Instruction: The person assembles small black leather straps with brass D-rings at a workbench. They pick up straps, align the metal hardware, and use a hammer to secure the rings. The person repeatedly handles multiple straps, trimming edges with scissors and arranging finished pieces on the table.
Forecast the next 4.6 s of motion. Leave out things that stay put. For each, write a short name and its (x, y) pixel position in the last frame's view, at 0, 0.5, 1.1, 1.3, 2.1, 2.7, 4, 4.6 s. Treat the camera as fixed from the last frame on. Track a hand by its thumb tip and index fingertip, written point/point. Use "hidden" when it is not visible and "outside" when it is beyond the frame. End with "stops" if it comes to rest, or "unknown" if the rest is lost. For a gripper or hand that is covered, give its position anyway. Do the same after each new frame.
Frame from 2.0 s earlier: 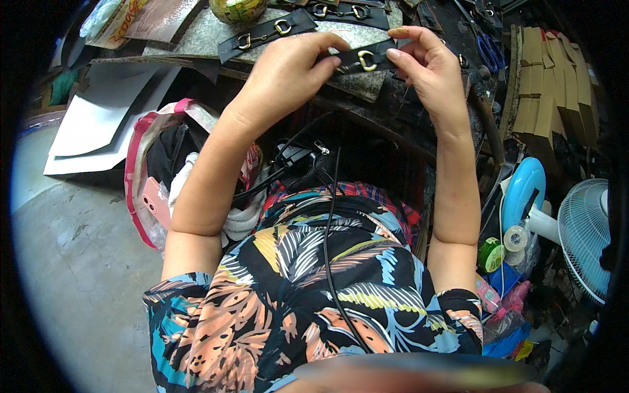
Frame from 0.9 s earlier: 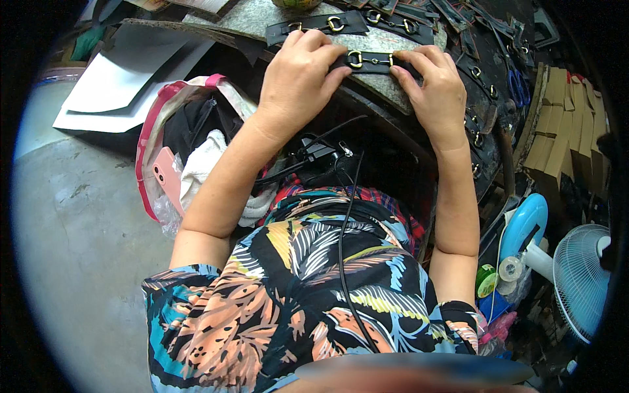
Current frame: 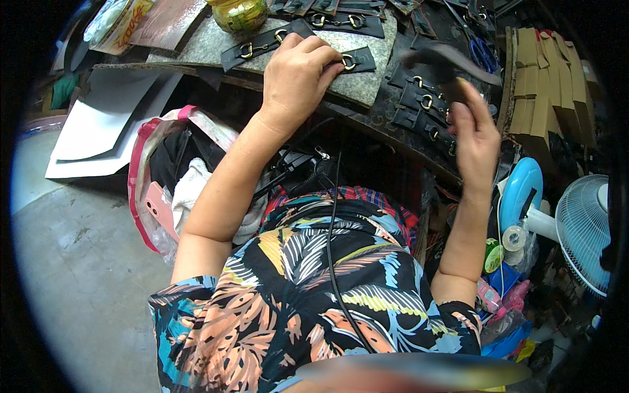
claw hammer: (450, 74) (413, 60) (451, 68) (457, 70) (400, 60) (466, 71) (494, 119) (486, 91)
black leather strap with brass rings: (339, 62) (341, 62) (338, 74) (354, 72) (354, 68) (315, 58) (293, 29) (278, 29)
left hand: (341, 67)/(336, 60) (342, 67)/(338, 60) (324, 76)/(326, 73) (336, 76)/(345, 71) (348, 88)/(345, 75) (307, 74)/(324, 52) (299, 53)/(297, 36) (331, 10)/outside
right hand: (454, 105)/(456, 85) (423, 89)/(429, 63) (455, 103)/(464, 79) (465, 108)/(473, 83) (417, 89)/(419, 65) (473, 100)/(480, 83) (493, 144)/(501, 134) (482, 113)/(493, 100)

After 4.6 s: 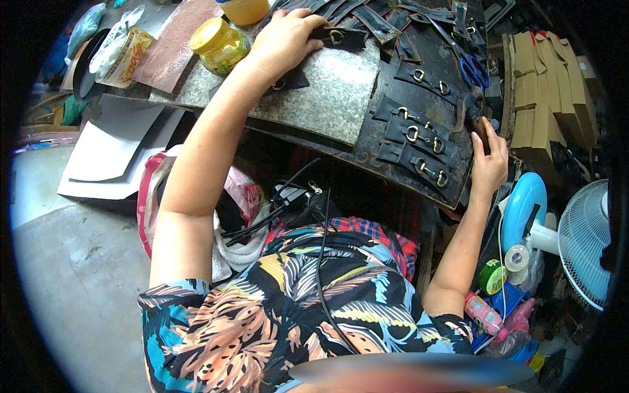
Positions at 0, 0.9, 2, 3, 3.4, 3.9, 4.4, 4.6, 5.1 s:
claw hammer: (477, 111) (478, 111) (496, 129) (381, 86) (363, 82) (367, 78) (426, 92) (413, 94) (386, 101)
black leather strap with brass rings: (430, 83) (430, 83) (437, 84) (322, 93) (321, 91) (315, 97) (314, 94) (338, 96) (332, 96)
left hand: (319, 45)/(324, 22) (229, 32)/outside (425, 92)/(442, 75) (332, 101)/(319, 89) (332, 98)/(320, 88) (312, 98)/(315, 73) (307, 103)/(328, 80) (320, 103)/(325, 88) (334, 102)/(326, 86)
right hand: (474, 134)/(485, 119) (481, 131)/(494, 110) (488, 143)/(491, 135) (395, 108)/(402, 83) (376, 100)/(382, 76) (382, 97)/(386, 75) (431, 118)/(441, 94) (419, 124)/(429, 100) (399, 123)/(407, 102)

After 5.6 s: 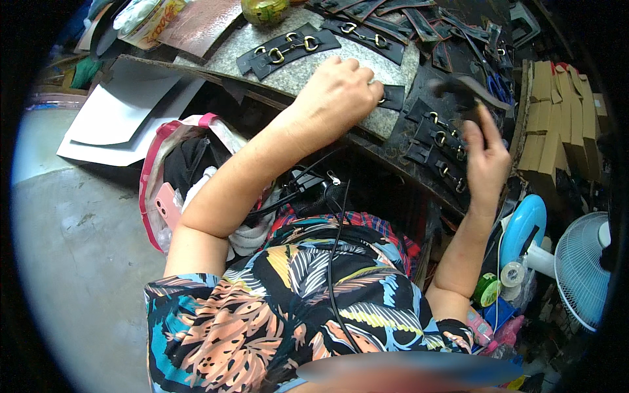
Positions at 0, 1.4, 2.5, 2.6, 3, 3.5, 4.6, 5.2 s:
claw hammer: (468, 98) (492, 124) (496, 126) (496, 126) (494, 120) (452, 81) (475, 110) (467, 117)
black leather strap with brass rings: (369, 94) (353, 84) (311, 65) stops
black leather strap with brass rings: (442, 124) (442, 124) (443, 122) (437, 93) (364, 84) (369, 80) (378, 91) (361, 94)
left hand: (361, 99)/(371, 85) (357, 91)/(366, 68) (424, 99)/(437, 93) (415, 85)/(425, 77) (335, 83)/(342, 66) (372, 93)/(372, 80) (355, 97)/(397, 104) (367, 101)/(371, 78)
right hand: (466, 122)/(475, 107) (490, 142)/(500, 127) (475, 157)/(481, 145) (485, 149)/(493, 136) (495, 134)/(506, 124) (450, 105)/(461, 88) (475, 138)/(488, 116) (467, 141)/(478, 121)

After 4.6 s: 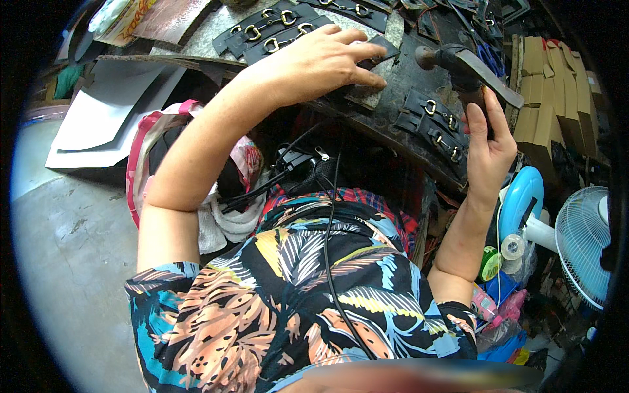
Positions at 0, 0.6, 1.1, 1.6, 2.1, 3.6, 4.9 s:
claw hammer: (466, 75) (457, 81) (411, 58) (461, 76) (487, 94) (457, 68) hidden
black leather strap with brass rings: (362, 61) (343, 65) (344, 66) (356, 69) hidden (306, 29) (306, 29)
left hand: (338, 68)/(383, 73) (351, 72)/(353, 48) (350, 76)/(346, 56) (338, 90)/(363, 59) (305, 40)/(317, 39) (336, 80)/(332, 67) (362, 75)/(368, 43)
right hand: (468, 105)/(480, 83) (459, 108)/(470, 88) (419, 83)/(427, 61) (463, 98)/(470, 85) (485, 105)/(494, 89) (462, 95)/(470, 77) (448, 81)/(452, 67)

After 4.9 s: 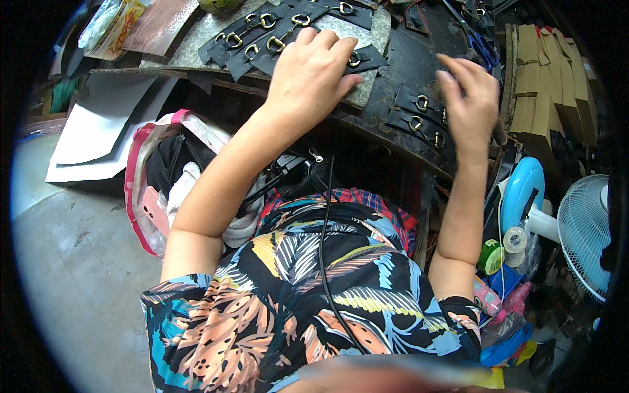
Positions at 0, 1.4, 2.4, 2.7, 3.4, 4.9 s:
black leather strap with brass rings: (342, 62) (337, 64) (349, 70) (351, 70) stops
black leather strap with brass rings: (433, 109) (433, 109) (427, 79) (425, 74) stops
black leather strap with brass rings: hidden hidden outside outside outside (435, 113)
left hand: (351, 74)/(355, 42) (340, 76)/(352, 49) (353, 81)/(364, 57) stops
right hand: (440, 76)/(444, 60) (463, 126)/(467, 115) (447, 77)/(452, 73) (425, 11)/(421, 2) outside outside

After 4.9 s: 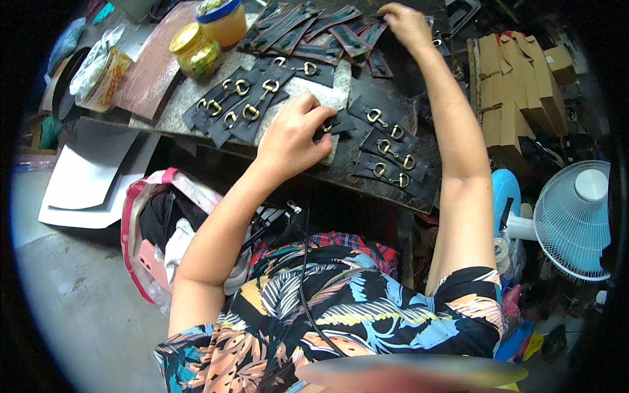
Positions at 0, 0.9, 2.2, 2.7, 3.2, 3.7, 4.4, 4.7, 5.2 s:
black leather strap with brass rings: (260, 99) (260, 99) (299, 43) (312, 57) stops
black leather strap with brass rings: (318, 129) (321, 126) (321, 127) (319, 118) (303, 123) stops
black leather strap with brass rings: (383, 18) (385, 135) stops
black leather strap with brass rings: (295, 67) (295, 67) (295, 67) (295, 67) (295, 67) (295, 67) (292, 38) hidden hidden
left hand: (324, 136)/(330, 114) (327, 133)/(333, 113) (331, 132)/(333, 112) (329, 126)/(331, 108) (252, 96)/(250, 74) (255, 92)/(254, 75) (261, 45)/(263, 37) (252, 33)/(254, 25) (231, 99)/(224, 75)
right hand: (388, 16)/(383, 9) (385, 89)/(382, 61) (330, 41)/(321, 32) (366, 102)/(363, 85) (437, 161)/(436, 152) (432, 159)/(435, 148) (424, 158)/(430, 145) (426, 155)/(432, 141) (426, 153)/(431, 139)

